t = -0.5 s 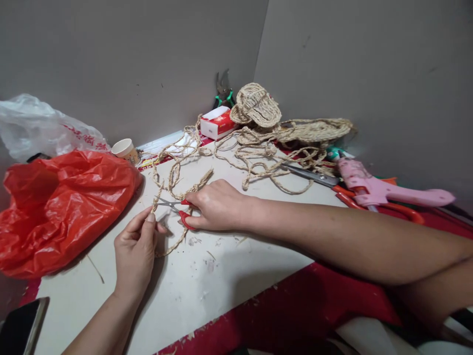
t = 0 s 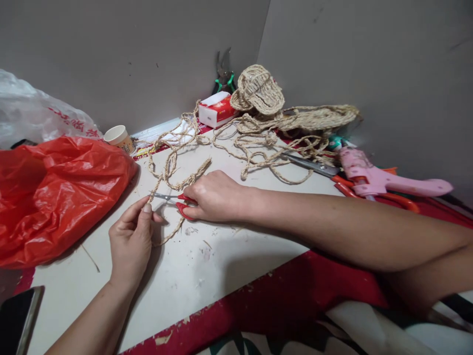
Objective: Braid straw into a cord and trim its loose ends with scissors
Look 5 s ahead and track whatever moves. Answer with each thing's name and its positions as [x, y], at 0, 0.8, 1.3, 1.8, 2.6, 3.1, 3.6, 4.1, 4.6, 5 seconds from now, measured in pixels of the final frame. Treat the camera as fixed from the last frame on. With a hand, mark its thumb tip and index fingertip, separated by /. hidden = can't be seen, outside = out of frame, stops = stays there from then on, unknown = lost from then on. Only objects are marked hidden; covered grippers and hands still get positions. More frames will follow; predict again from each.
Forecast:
small red-handled scissors: [174, 200] [172, 192] [179, 173] [181, 169] [170, 201] [170, 199] [171, 200] [171, 196] [169, 200] [168, 189]
braided straw cord: [163, 242] [161, 243] [164, 241] [167, 244] [155, 251] [154, 251] stops
left hand: [151, 207]/[151, 198] [147, 204]/[150, 204] [149, 209]/[145, 205] [159, 214]/[160, 211] [152, 206]/[148, 205] [155, 207]/[151, 204] stops
right hand: [184, 209]/[195, 205] [180, 202]/[191, 203] [164, 184]/[182, 195] [167, 183]/[190, 192] [180, 212]/[194, 206] [183, 208]/[194, 198] [185, 206]/[195, 203] [183, 204]/[193, 201] [183, 206]/[192, 204] [182, 198]/[191, 199]

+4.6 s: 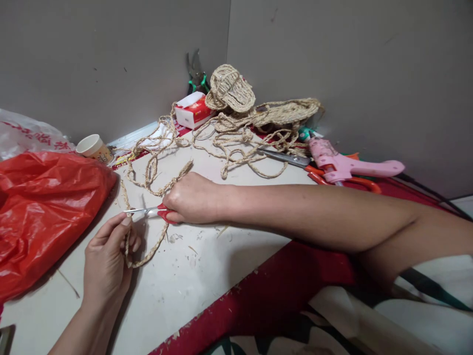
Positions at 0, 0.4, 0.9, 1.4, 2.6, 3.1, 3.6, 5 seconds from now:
small red-handled scissors: [151, 210] [148, 198] [151, 208] [151, 195] [151, 208] stops
braided straw cord: [135, 265] [135, 264] [137, 264] [140, 255] stops
left hand: [134, 220]/[129, 217] [134, 218]/[129, 214] [134, 218]/[130, 213] [134, 217]/[134, 208] [134, 218]/[130, 212] stops
right hand: [165, 214]/[175, 211] [162, 206]/[173, 205] [164, 213]/[175, 205] [164, 202]/[173, 200] [166, 213]/[176, 203] [165, 212]/[175, 204] stops

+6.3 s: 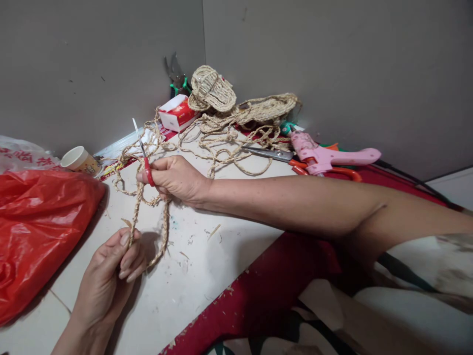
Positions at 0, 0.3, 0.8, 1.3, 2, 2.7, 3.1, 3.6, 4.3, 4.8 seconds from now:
small red-handled scissors: [145, 158] [144, 155] [134, 215] [140, 214] [140, 214] [138, 218] [138, 219] [141, 220] [133, 205] [128, 152]
braided straw cord: [151, 264] [151, 267] [140, 266] [142, 268] [143, 266] [130, 265] [128, 266] [129, 267] [130, 266] [133, 256]
left hand: [133, 235]/[140, 238] [134, 235]/[142, 236] [117, 230]/[122, 224] [119, 231]/[117, 242] [122, 230]/[120, 223] [115, 229]/[119, 228] [116, 232]/[115, 236] [123, 233]/[119, 229] [123, 232]/[121, 225] [132, 240]/[126, 228]
right hand: [127, 178]/[150, 183] [128, 178]/[149, 184] [146, 223]/[161, 213] [152, 223]/[163, 208] [153, 217]/[159, 209] [151, 226]/[163, 213] [153, 226]/[162, 213] [154, 225]/[161, 212] [143, 213]/[160, 214] [108, 177]/[125, 186]

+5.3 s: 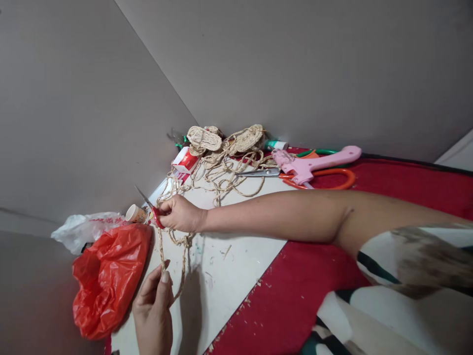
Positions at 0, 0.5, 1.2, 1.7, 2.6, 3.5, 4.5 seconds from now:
small red-handled scissors: [153, 208] [152, 219] [160, 225] [178, 275] [182, 278] [182, 279] [176, 272]
braided straw cord: [163, 266] [174, 295] [170, 295] [176, 322] [179, 315] [178, 325] [177, 323]
left hand: [169, 275]/[164, 267] [177, 306]/[178, 306] [170, 303]/[174, 295] [161, 302]/[161, 295] [167, 299]/[167, 295] [168, 298]/[168, 295] [155, 307]/[153, 299]
right hand: [152, 224]/[162, 226] [142, 241]/[163, 237] [151, 241]/[172, 241] [190, 278]/[197, 267] [194, 281]/[199, 265] [194, 279]/[200, 264] [187, 275]/[194, 260]

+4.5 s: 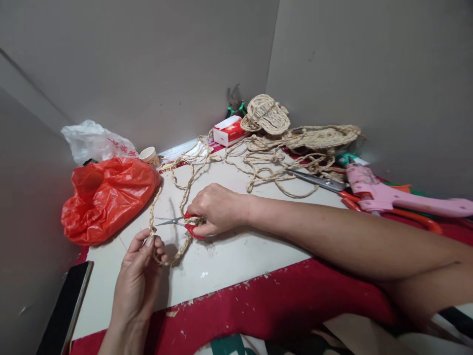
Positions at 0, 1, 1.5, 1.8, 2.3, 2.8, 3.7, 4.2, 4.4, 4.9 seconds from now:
small red-handled scissors: [180, 222] [180, 226] [179, 225] [180, 228] stops
left hand: [156, 240]/[152, 233] [161, 240]/[159, 234] [158, 241]/[154, 231] [161, 242]/[158, 234] [166, 244]/[161, 240] [167, 244]/[160, 240] [169, 243]/[163, 241] [166, 242]/[163, 239] stops
right hand: [192, 229]/[200, 220] [192, 231]/[201, 224] [193, 230]/[198, 219] [193, 234]/[196, 218] [193, 238]/[198, 223] [191, 231]/[200, 224] [194, 235]/[204, 225] [196, 238]/[202, 225] [196, 238]/[203, 225] [195, 232]/[204, 226]

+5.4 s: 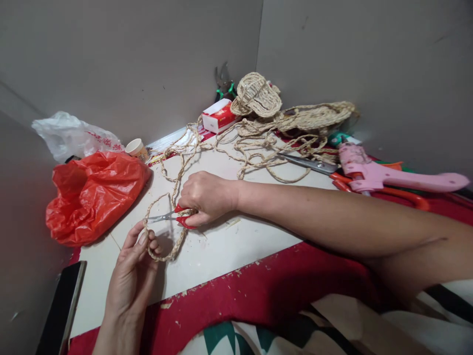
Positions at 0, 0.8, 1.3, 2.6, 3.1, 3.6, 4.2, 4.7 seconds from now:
small red-handled scissors: [170, 216] [167, 221] [168, 224] [168, 224] [167, 221] [170, 188] [162, 199] [166, 220]
braided straw cord: [160, 258] [176, 257] [177, 257] [176, 259] [179, 259] [191, 271] [192, 283] [177, 273]
left hand: [148, 237]/[144, 225] [153, 237]/[157, 235] [157, 236]/[161, 225] [155, 235]/[159, 226] [161, 235]/[165, 235] [162, 240]/[173, 227] [176, 236]/[182, 238] [151, 238]/[153, 229]
right hand: [182, 221]/[191, 211] [180, 227]/[187, 213] [181, 229]/[191, 217] [181, 230]/[189, 218] [180, 224]/[191, 218] [160, 202]/[168, 209] [165, 220]/[178, 221] [179, 228]/[188, 213]

